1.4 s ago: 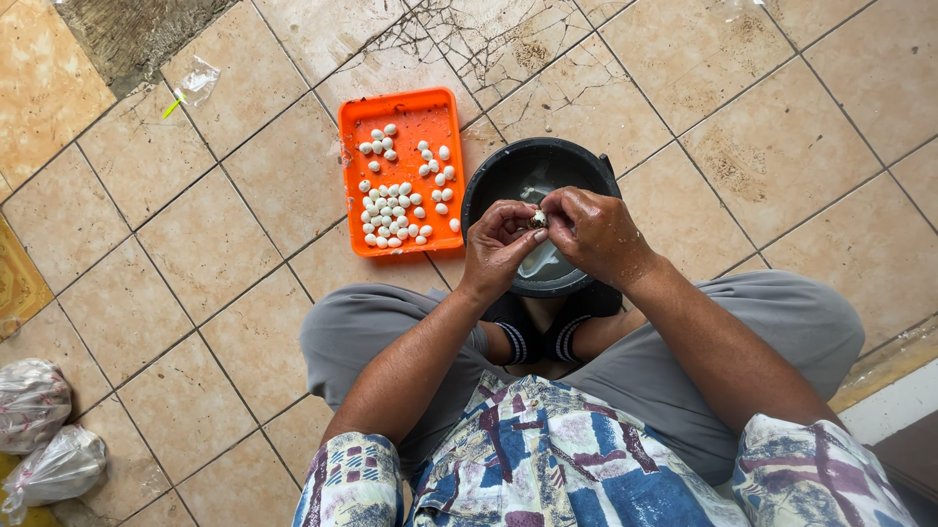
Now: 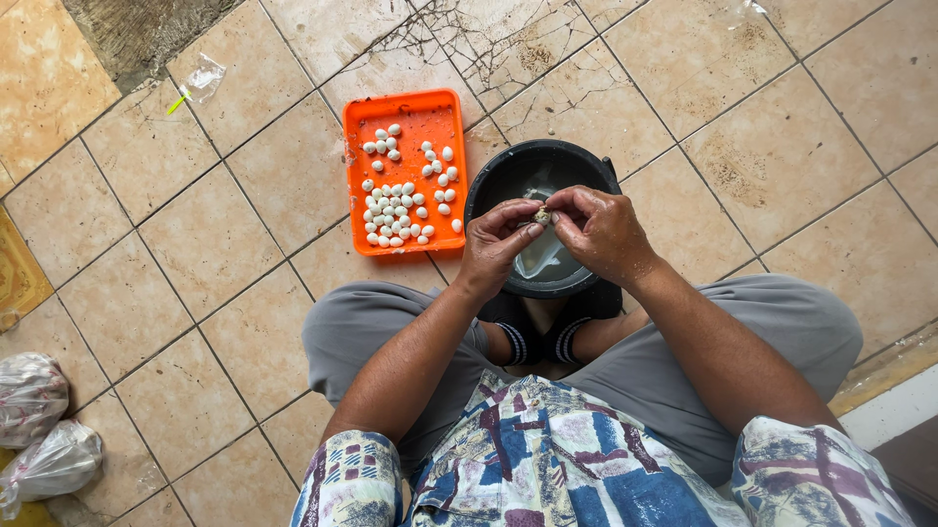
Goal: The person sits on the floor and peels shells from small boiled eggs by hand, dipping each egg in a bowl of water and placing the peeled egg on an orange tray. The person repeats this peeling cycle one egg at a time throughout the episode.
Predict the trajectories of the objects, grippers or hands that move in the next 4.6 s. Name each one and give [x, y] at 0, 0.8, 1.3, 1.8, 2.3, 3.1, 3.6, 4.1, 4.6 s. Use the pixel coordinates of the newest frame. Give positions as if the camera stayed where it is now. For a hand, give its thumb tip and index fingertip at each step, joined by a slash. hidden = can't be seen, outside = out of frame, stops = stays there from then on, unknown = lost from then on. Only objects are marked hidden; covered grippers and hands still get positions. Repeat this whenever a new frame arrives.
left hand: [538, 229]/[540, 207] [517, 213]/[535, 200] [534, 225]/[539, 216] [524, 217]/[539, 206] [532, 225]/[539, 214] [530, 226]/[543, 215] [529, 220]/[528, 212] stops
right hand: [556, 215]/[551, 204] [567, 203]/[555, 197] [551, 219]/[547, 212] [569, 208]/[560, 203] [553, 224]/[552, 218] [566, 219]/[561, 215] [543, 225]/[541, 215] [555, 218]/[551, 208] [573, 196]/[566, 194]

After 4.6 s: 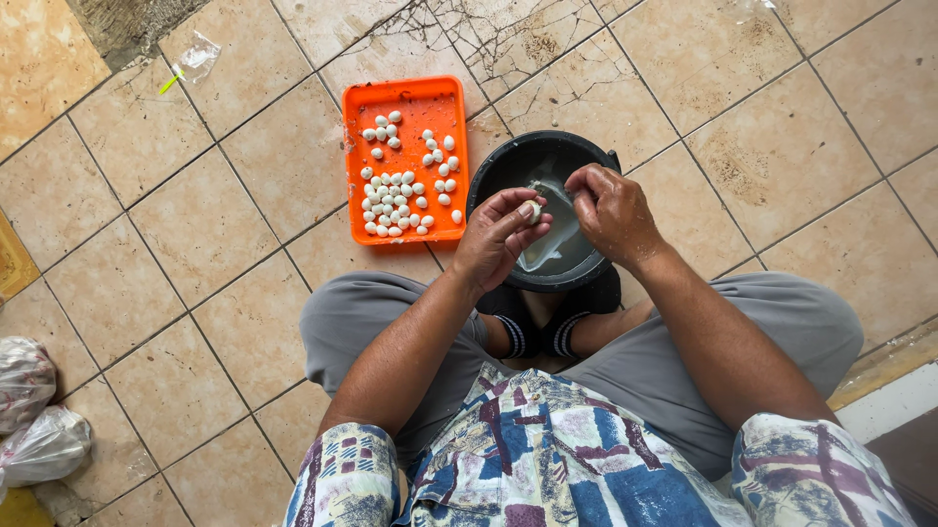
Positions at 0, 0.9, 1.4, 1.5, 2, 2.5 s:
left hand: [527, 208]/[535, 196] [533, 212]/[532, 202] [535, 217]/[535, 204] [534, 216]/[533, 200] [532, 212]/[536, 191] [542, 226]/[542, 196]
right hand: [577, 190]/[570, 188] [551, 214]/[547, 207] [556, 211]/[551, 208] [558, 209]/[553, 202] [556, 211]/[553, 207] [548, 217]/[549, 207]

